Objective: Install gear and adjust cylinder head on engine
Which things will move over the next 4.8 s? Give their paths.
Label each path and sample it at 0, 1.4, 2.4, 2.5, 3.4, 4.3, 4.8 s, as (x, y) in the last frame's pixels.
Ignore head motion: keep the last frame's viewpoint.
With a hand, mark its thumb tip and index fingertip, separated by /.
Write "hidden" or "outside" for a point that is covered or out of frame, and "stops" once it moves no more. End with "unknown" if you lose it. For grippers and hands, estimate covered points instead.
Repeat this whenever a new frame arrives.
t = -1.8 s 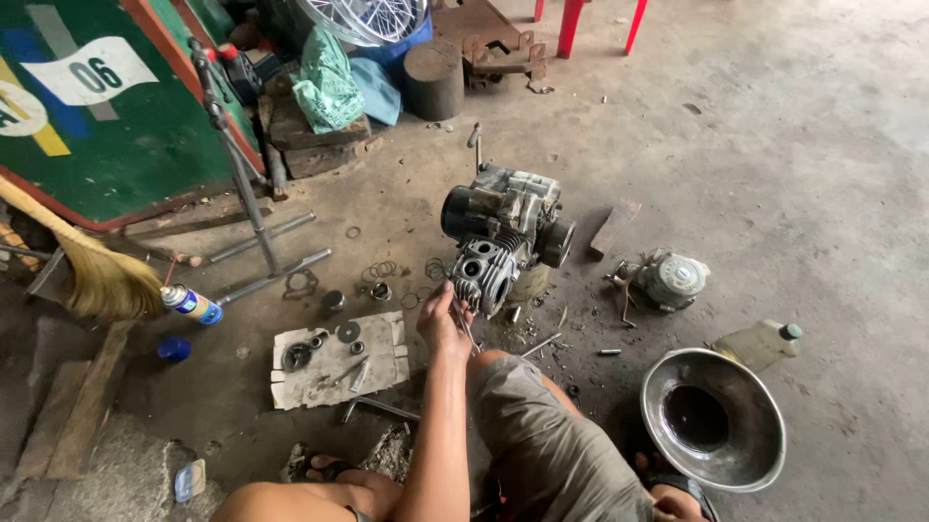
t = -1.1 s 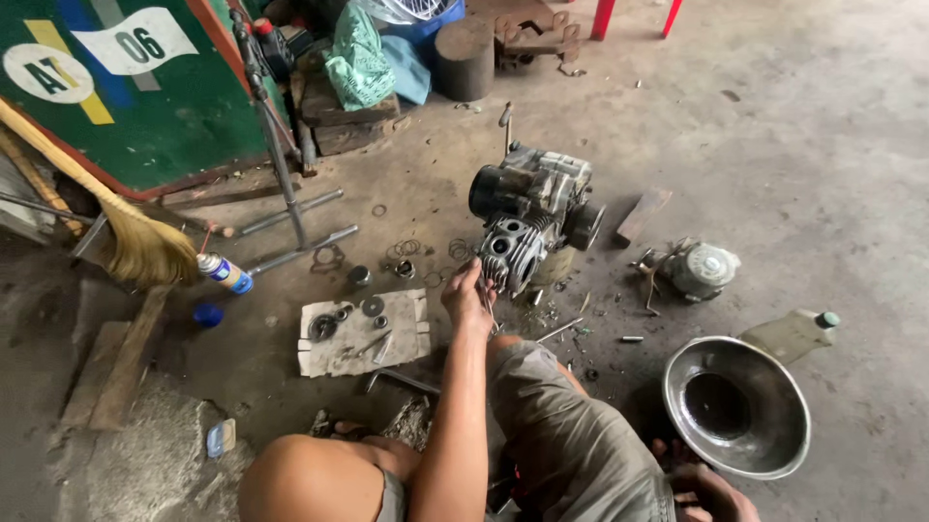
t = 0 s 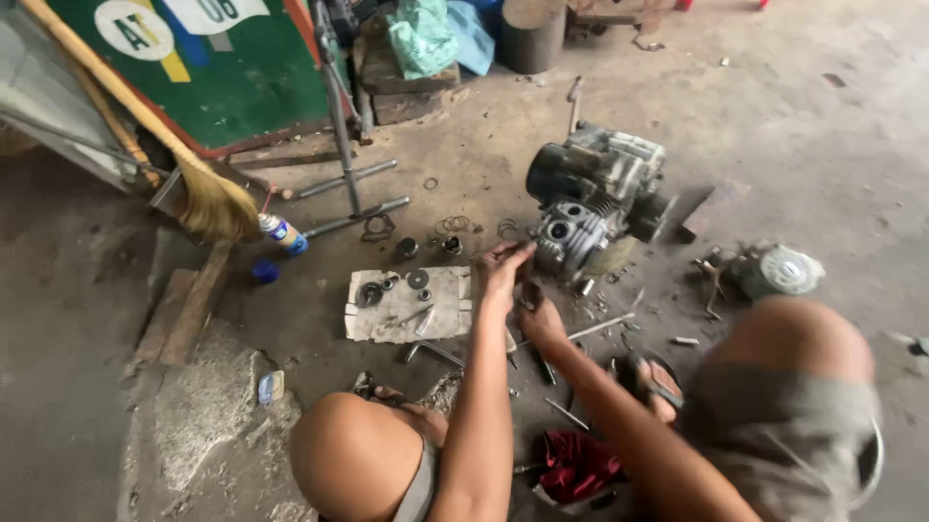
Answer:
small steel wrench: (524, 278) (547, 270) (568, 255) (567, 249) (561, 258) (547, 269) (561, 262)
right hand: (515, 299)/(519, 293) (558, 294)/(560, 295) (579, 275)/(577, 278) (574, 266)/(571, 263) (573, 269)/(578, 267) (545, 294)/(555, 307) (569, 279)/(576, 296)

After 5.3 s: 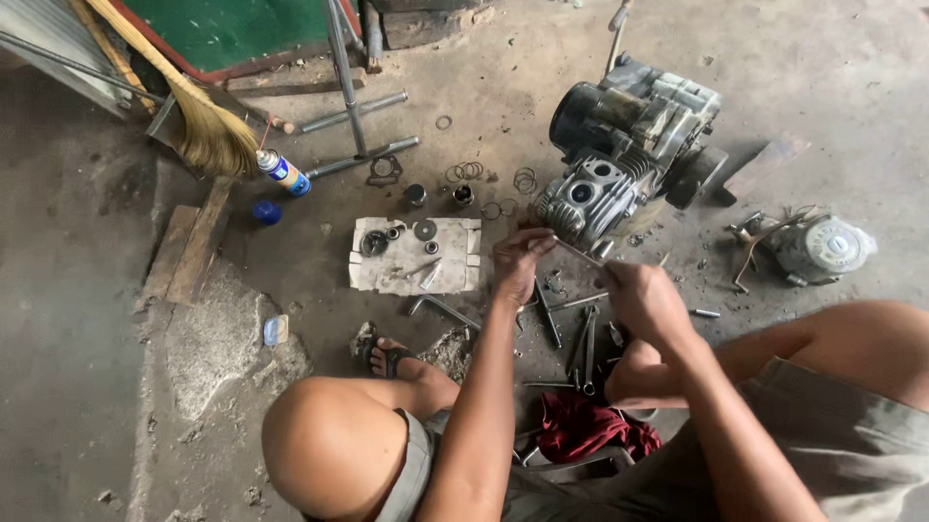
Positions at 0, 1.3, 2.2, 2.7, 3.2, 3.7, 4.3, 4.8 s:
small steel wrench: (582, 255) (582, 267) (563, 246) (559, 256) (560, 260) (569, 249) (566, 252) (573, 245)
left hand: (559, 240)/(551, 233) (573, 252)/(562, 242) (538, 230)/(537, 224) (543, 227)/(540, 222) (548, 237)/(546, 228) (548, 223)/(545, 216) (547, 222)/(548, 213) (547, 222)/(538, 213)
right hand: (598, 279)/(600, 290) (594, 312)/(599, 308) (557, 256)/(567, 264) (571, 295)/(574, 298) (576, 297)/(578, 304) (590, 281)/(598, 286) (583, 288)/(583, 292) (580, 260)/(590, 273)

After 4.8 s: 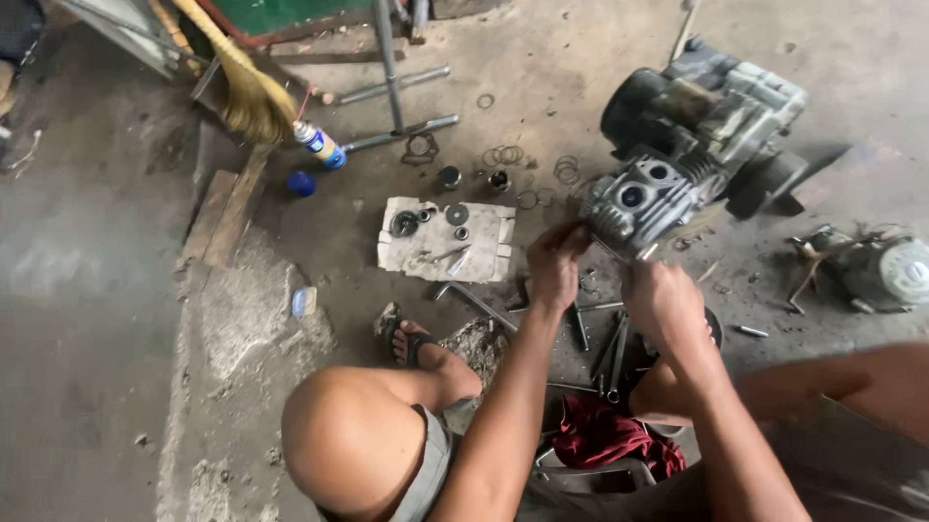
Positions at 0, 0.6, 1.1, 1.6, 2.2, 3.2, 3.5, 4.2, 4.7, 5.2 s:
small steel wrench: (615, 252) (638, 260) (647, 228) (659, 233) (632, 262) (634, 255) (647, 244) (638, 251) (644, 240) (625, 260)
left hand: (589, 224)/(580, 214) (602, 245)/(595, 239) (609, 239)/(598, 236) (620, 238)/(607, 232) (635, 234)/(586, 194) (633, 229)/(584, 184) (637, 226)/(584, 182) (621, 198)/(583, 180) (610, 183)/(592, 181) (578, 191)/(584, 187)
right hand: (622, 269)/(631, 283) (653, 278)/(676, 303) (680, 217)/(678, 238) (692, 217)/(710, 256) (624, 275)/(616, 291) (629, 270)/(646, 290) (658, 268)/(665, 273) (641, 264)/(665, 290) (631, 241)/(662, 263) (627, 286)/(650, 297)

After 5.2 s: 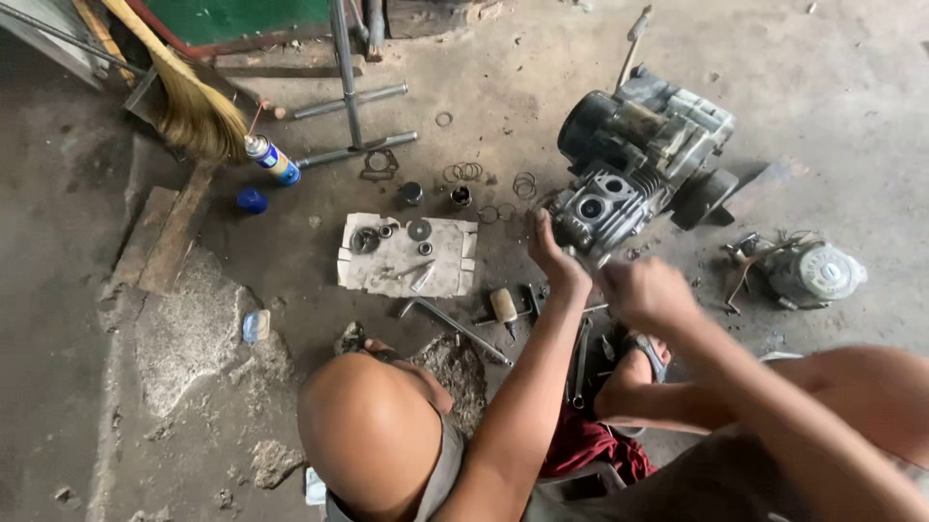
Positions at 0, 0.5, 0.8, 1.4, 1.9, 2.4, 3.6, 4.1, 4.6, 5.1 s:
small steel wrench: (589, 267) (559, 199) (560, 198) (576, 216) (591, 245) (592, 267) (575, 307) (580, 271) (591, 280) (587, 274)
left hand: (545, 202)/(549, 199) (544, 207)/(546, 197) (546, 207)/(552, 194) (544, 206)/(548, 200) (546, 206)/(556, 205) (546, 205)/(560, 206) (685, 151)/(677, 123) (680, 153)/(683, 113) (679, 161)/(684, 115) (669, 190)/(694, 103)
right hand: (593, 291)/(613, 300) (568, 217)/(587, 218) (558, 186)/(570, 180) (582, 220)/(602, 229) (586, 251)/(601, 259) (595, 270)/(609, 279) (577, 320)/(590, 342) (581, 282)/(588, 286) (578, 297)/(587, 284) (611, 254)/(611, 276)

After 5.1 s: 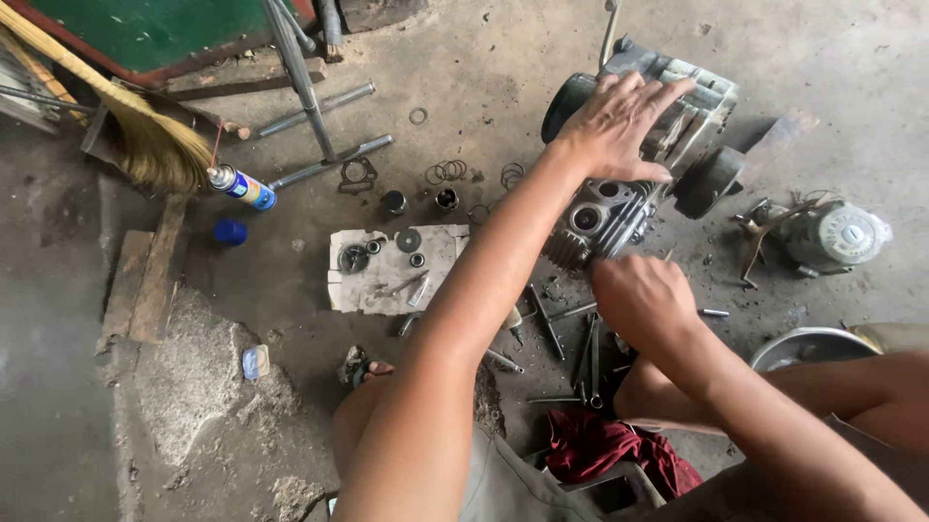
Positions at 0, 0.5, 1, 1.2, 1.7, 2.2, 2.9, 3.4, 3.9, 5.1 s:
small steel wrench: (590, 289) (585, 281) (591, 289) (602, 278) (582, 283) (564, 282) (552, 271) (547, 277) (558, 272) (578, 239)
left hand: (671, 180)/(691, 82) (671, 151)/(677, 90) (672, 152)/(674, 95) (673, 151)/(678, 85) stops
right hand: (614, 270)/(617, 293) (600, 297)/(606, 317) (597, 295)/(616, 325) (595, 285)/(634, 299) (583, 289)/(588, 321) (573, 291)/(579, 318) (548, 272)/(548, 303) (543, 275)/(538, 291) (552, 274)/(566, 296) (577, 244)/(605, 256)

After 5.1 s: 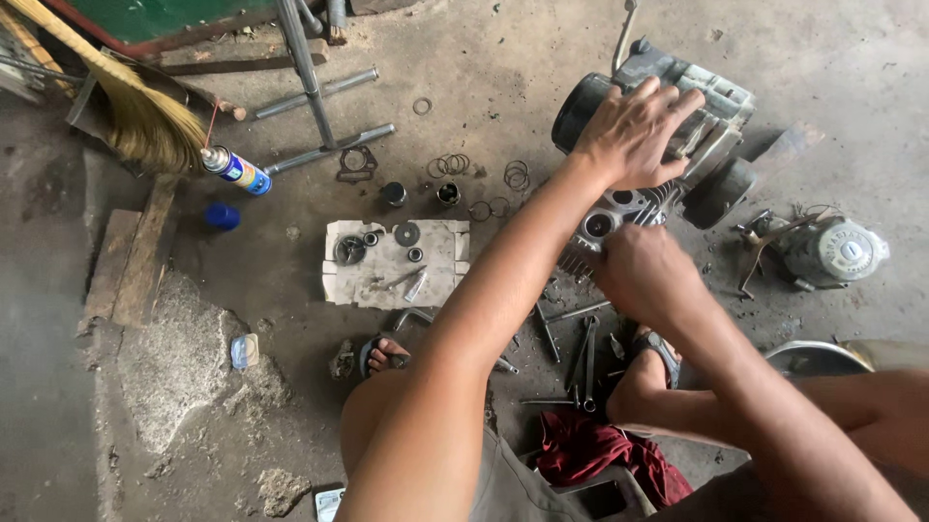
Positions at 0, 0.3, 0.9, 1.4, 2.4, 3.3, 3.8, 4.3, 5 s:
small steel wrench: (589, 249) (590, 256) (615, 279) (614, 273) (605, 303) (596, 297) (569, 290) (568, 284) (561, 296)
right hand: (588, 254)/(616, 268) (586, 258)/(612, 295) (628, 290)/(655, 328) (612, 274)/(649, 316) (608, 312)/(639, 344) (587, 305)/(602, 334) (564, 290)/(578, 325) (556, 289)/(583, 324) (548, 295)/(564, 322)

